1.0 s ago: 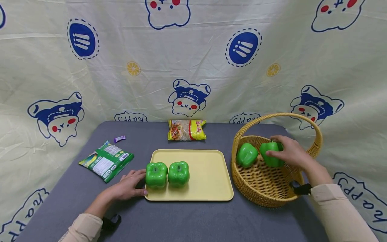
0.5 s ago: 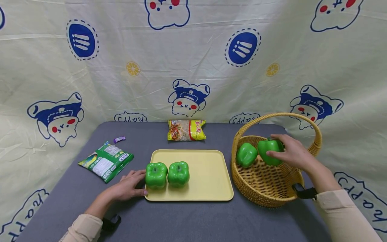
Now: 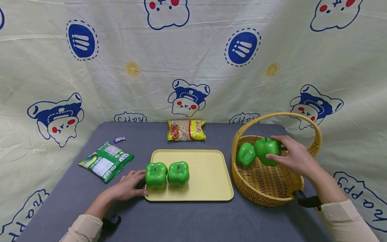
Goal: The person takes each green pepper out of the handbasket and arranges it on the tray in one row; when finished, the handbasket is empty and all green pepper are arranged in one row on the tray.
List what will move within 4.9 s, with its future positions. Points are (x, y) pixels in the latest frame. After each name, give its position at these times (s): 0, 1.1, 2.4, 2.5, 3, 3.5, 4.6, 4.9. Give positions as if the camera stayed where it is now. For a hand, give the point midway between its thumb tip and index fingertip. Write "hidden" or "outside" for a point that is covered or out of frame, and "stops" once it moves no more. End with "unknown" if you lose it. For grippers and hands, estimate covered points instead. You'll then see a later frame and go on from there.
green bell pepper: (267, 151) (243, 159) (207, 167) (206, 168) (203, 172) stops
right hand: (273, 146) (253, 158) (217, 165) (216, 166) (213, 170) (211, 171) (214, 169) (220, 164)

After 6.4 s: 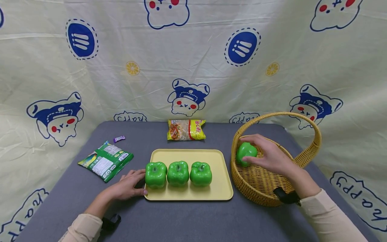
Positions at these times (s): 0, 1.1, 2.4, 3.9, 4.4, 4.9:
right hand: (248, 150) (251, 144) (254, 145) (254, 150) stops

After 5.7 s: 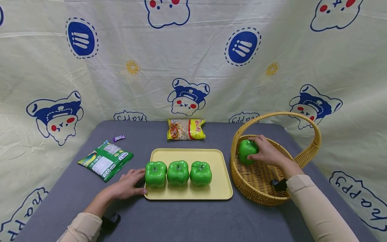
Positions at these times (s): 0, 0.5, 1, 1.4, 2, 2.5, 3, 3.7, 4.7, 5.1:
green bell pepper: (248, 152) (247, 152) (246, 152) (246, 151) (249, 147) (254, 146) (257, 150) (249, 160) (229, 168) (225, 170)
right hand: (253, 148) (251, 146) (251, 147) (251, 146) (255, 142) (260, 142) (263, 147) (258, 158) (236, 166) (232, 167)

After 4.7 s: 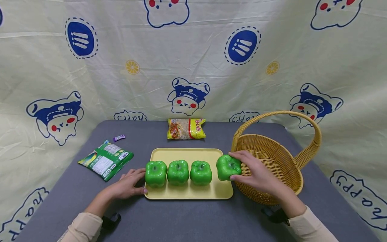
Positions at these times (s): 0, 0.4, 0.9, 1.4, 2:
green bell pepper: (229, 167) (225, 169) (223, 170) (222, 172) hidden
right hand: (236, 165) (232, 166) (230, 167) (229, 168) unknown

